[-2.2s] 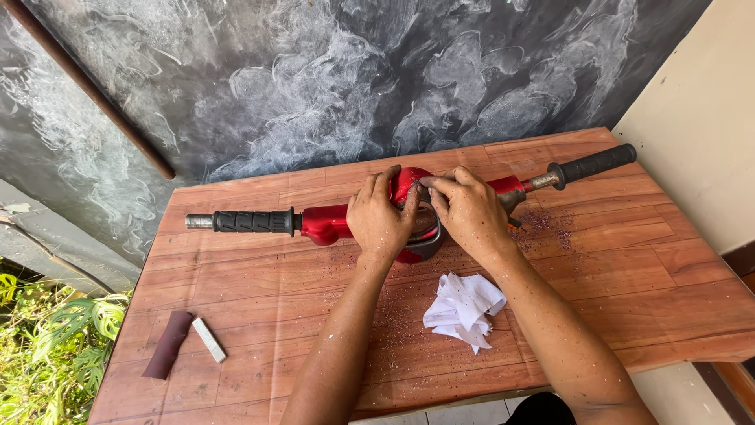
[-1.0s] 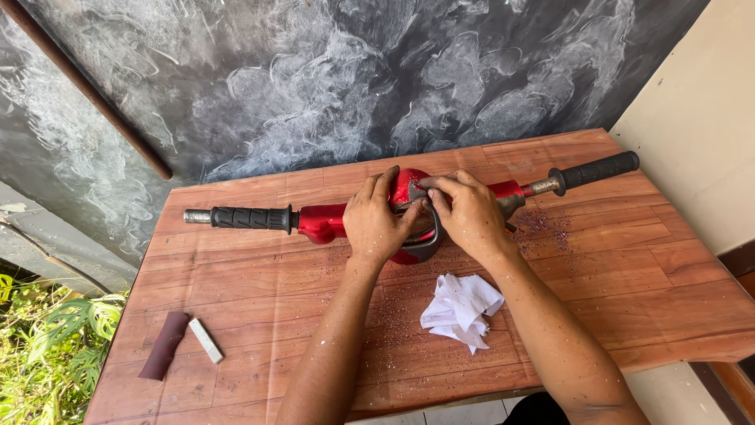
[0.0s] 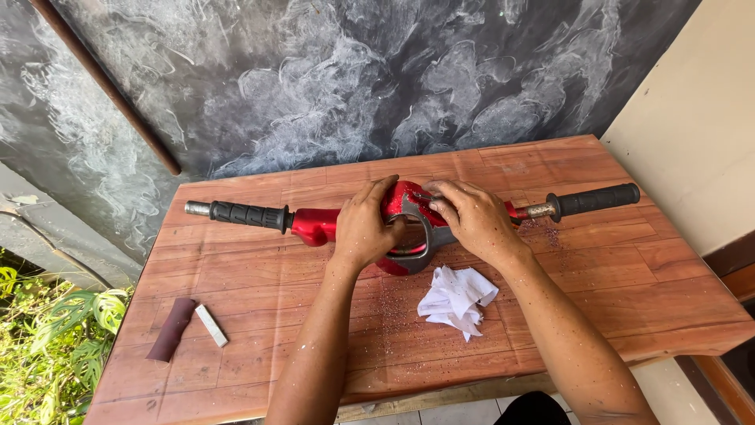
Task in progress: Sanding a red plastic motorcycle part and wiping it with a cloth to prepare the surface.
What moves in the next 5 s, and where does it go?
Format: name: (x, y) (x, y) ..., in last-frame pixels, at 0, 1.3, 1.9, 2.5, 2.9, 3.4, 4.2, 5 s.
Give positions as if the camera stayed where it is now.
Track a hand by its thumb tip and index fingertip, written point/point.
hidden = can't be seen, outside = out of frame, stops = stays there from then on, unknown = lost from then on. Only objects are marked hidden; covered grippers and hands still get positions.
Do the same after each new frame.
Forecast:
left hand: (401, 223)/(395, 179) (409, 204)/(391, 185) (408, 204)/(392, 185) (411, 205)/(392, 185) (409, 201)/(392, 186) (408, 203)/(392, 189) stops

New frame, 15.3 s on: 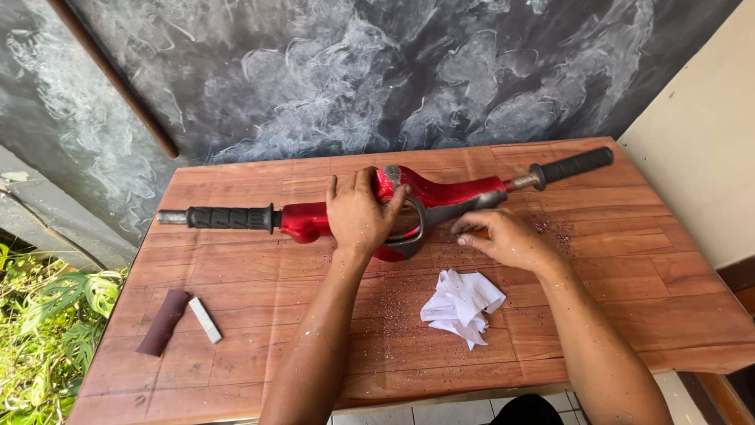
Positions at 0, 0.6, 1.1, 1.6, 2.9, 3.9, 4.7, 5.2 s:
white cloth: (462, 305) (453, 311) (379, 215) (431, 175) (485, 151) (371, 195) (383, 228) (395, 262)
left hand: (405, 190)/(373, 172) (394, 206)/(363, 165) (361, 228)/(346, 174) (387, 218)/(356, 180) (379, 211)/(357, 182) (334, 183)/(348, 158) (352, 185)/(364, 170) (386, 202)/(368, 169)
right hand: (461, 240)/(453, 233) (461, 335)/(436, 270) (384, 213)/(375, 197) (420, 189)/(421, 178) (500, 170)/(483, 141) (359, 234)/(351, 226) (384, 245)/(377, 245) (420, 268)/(408, 263)

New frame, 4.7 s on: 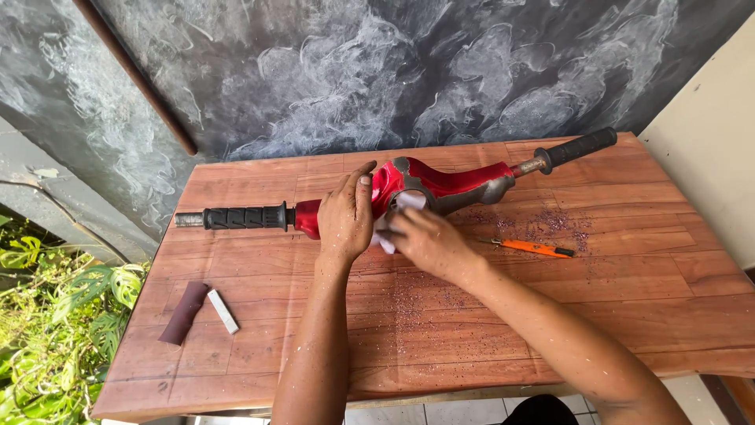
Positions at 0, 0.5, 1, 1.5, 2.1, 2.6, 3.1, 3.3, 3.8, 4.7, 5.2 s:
white cloth: (395, 222) (407, 256) (398, 283) stops
orange utility knife: (527, 247) (527, 247) (526, 246) (521, 267) (544, 197) (458, 184) (459, 185) (460, 186) (456, 188) stops
left hand: (364, 178)/(376, 163) (398, 196)/(380, 163) (392, 205)/(382, 162) (374, 204)/(370, 161) (415, 212)/(382, 154) (409, 205)/(383, 159) (407, 195)/(381, 156) (406, 194)/(381, 156) stops
right hand: (396, 239)/(388, 239) (432, 262)/(420, 257) (489, 253)/(488, 228) (493, 265)/(476, 249) (488, 195)/(485, 193) (423, 186)/(412, 171) (417, 188)/(411, 186) (418, 189)/(410, 186) (414, 184)/(407, 180) stops

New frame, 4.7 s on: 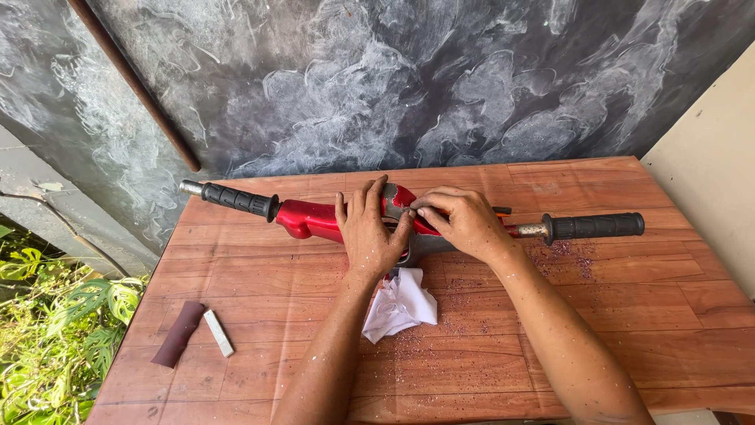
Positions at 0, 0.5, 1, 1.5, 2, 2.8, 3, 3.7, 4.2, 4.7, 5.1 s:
right hand: (420, 209)/(412, 207) (419, 206)/(412, 205) (420, 208)/(413, 207) (420, 207)/(415, 206) (434, 205)/(424, 197) (422, 205)/(414, 202) stops

